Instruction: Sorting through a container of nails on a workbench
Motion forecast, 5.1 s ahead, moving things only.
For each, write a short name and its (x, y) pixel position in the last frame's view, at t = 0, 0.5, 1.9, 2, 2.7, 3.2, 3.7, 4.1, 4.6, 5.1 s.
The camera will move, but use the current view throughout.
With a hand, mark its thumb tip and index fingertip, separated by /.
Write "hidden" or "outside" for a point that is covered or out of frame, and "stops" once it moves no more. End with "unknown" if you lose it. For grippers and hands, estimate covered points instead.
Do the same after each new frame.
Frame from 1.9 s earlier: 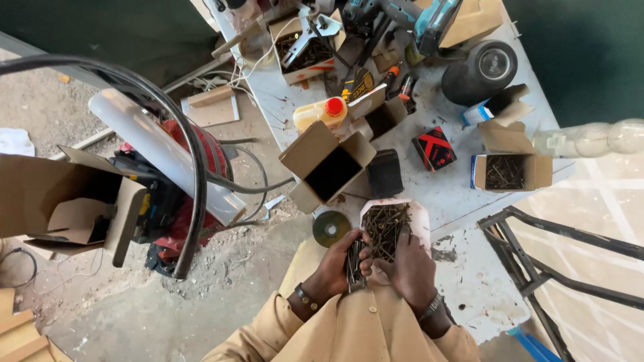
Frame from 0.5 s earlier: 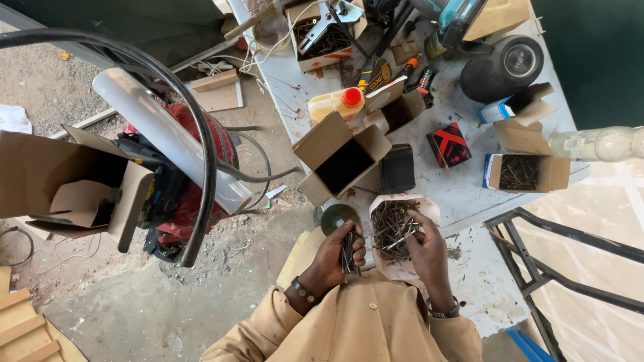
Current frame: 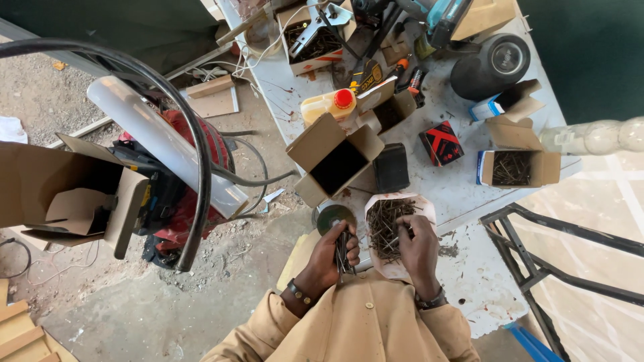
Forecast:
bunch of long nails: (342, 252) (344, 253) (381, 269) (381, 268) (349, 256) (341, 250) (345, 254) (359, 265) (377, 253) (382, 268)
single long nail: hidden hidden hidden hidden hidden hidden (417, 233) (399, 234) hidden hidden
left hand: (344, 221)/(354, 231) (347, 220)/(356, 233) (401, 243)/(402, 258) (401, 243)/(400, 257) (352, 223)/(360, 238) (343, 218)/(352, 231) (348, 222)/(357, 235) (364, 234)/(377, 244) (381, 226)/(392, 237) (400, 240)/(402, 244)
right hand: (404, 225)/(399, 219) (408, 228)/(405, 221) (420, 256)/(407, 250) (421, 259)/(409, 255) (375, 242)/(404, 205) (403, 231)/(395, 218) (415, 233)/(404, 223) (407, 235)/(397, 229) (386, 275)/(374, 261) (400, 263)/(389, 246)

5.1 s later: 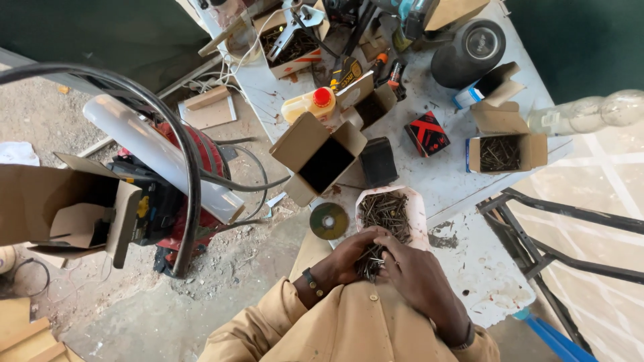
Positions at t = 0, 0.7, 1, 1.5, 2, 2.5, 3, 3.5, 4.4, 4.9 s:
bunch of long nails: (370, 261) (371, 259) (374, 259) (375, 269) (364, 261) (363, 246) (356, 252) (330, 252) (328, 247) (326, 247)
left hand: (386, 233)/(388, 237) (387, 238)/(401, 226) (385, 230)/(393, 238) (389, 247)/(398, 252) (376, 245)/(379, 247) (364, 220)/(370, 225) (359, 219)/(372, 232) (322, 220)/(341, 229) (326, 215)/(339, 225) (322, 214)/(336, 224)
right hand: (385, 255)/(375, 239) (398, 252)/(383, 242) (404, 245)/(386, 255) (428, 237)/(422, 226) (390, 283)/(377, 260) (376, 277)/(387, 288) (385, 257)/(384, 270) (374, 235)/(384, 198) (400, 222)/(397, 208) (391, 215)/(385, 195)

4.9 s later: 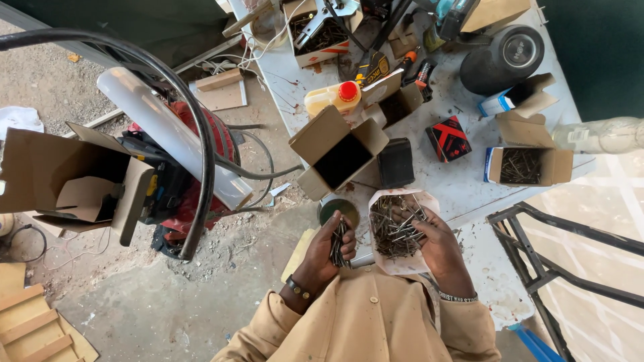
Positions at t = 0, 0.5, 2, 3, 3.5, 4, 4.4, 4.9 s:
bunch of long nails: (338, 244) (338, 243) (355, 245) (394, 234) (398, 229) (395, 233) (394, 232) (379, 231)
handful of mixed nails: (408, 226) (406, 226) (422, 236) hidden hidden hidden hidden hidden
left hand: (337, 211)/(350, 223) (338, 212)/(351, 223) (357, 215)/(369, 225) (396, 195)/(407, 210) (399, 201)/(410, 211) (395, 199)/(408, 209) (393, 198)/(403, 215) (383, 200)/(398, 213)
right hand: (408, 218)/(403, 198) (412, 218)/(406, 198) (419, 229)/(412, 229) (396, 233)/(394, 214) (385, 249)/(403, 214) (413, 234)/(405, 218) (397, 238)/(404, 208) (441, 232)/(437, 215)

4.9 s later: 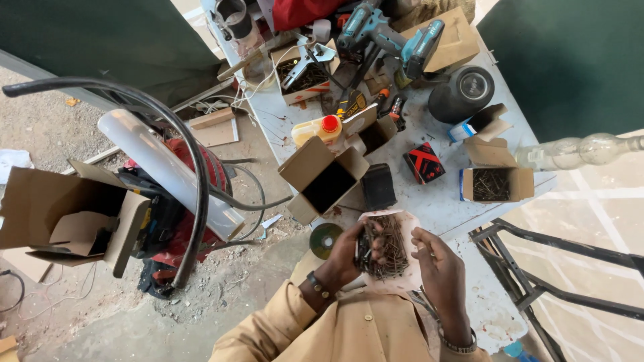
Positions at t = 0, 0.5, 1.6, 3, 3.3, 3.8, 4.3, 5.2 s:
bunch of long nails: (364, 248) (333, 254) (335, 257) (331, 257) (326, 255) stops
left hand: (366, 219)/(381, 230) (328, 224)/(346, 233) (330, 226)/(345, 238) (327, 228)/(343, 238) (320, 228)/(336, 236) (321, 227)/(337, 237) (320, 228)/(336, 236) (315, 226)/(332, 234)
right hand: (421, 245)/(417, 230) (365, 264)/(383, 217) (402, 264)/(395, 261) (371, 230)/(382, 224) (383, 247)/(390, 244) (387, 228)/(390, 222) (397, 240)/(394, 241) (400, 263)/(401, 264)

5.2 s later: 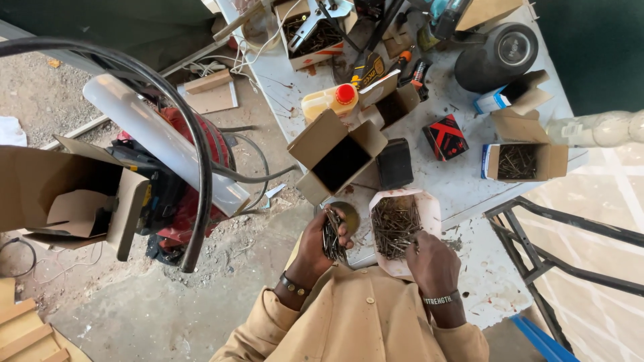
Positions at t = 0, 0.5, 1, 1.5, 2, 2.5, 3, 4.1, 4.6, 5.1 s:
right hand: (414, 244)/(415, 244) (401, 220)/(402, 220) (396, 201)/(400, 201) (401, 217)/(400, 215) (390, 203)/(392, 201) (393, 210)/(392, 209) (401, 215)/(402, 214) (393, 210)/(399, 209) (387, 213)/(385, 207) (392, 209)/(396, 199)

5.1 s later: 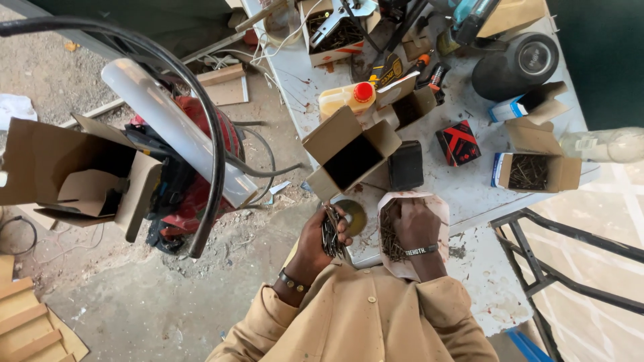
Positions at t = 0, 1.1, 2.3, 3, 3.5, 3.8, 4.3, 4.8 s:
right hand: (400, 211)/(405, 202) (398, 211)/(397, 209) (428, 216)/(419, 213) (397, 208)/(403, 216) (435, 136)/(427, 134) (410, 209)/(414, 217) (403, 214)/(408, 217) (415, 181)/(417, 180)

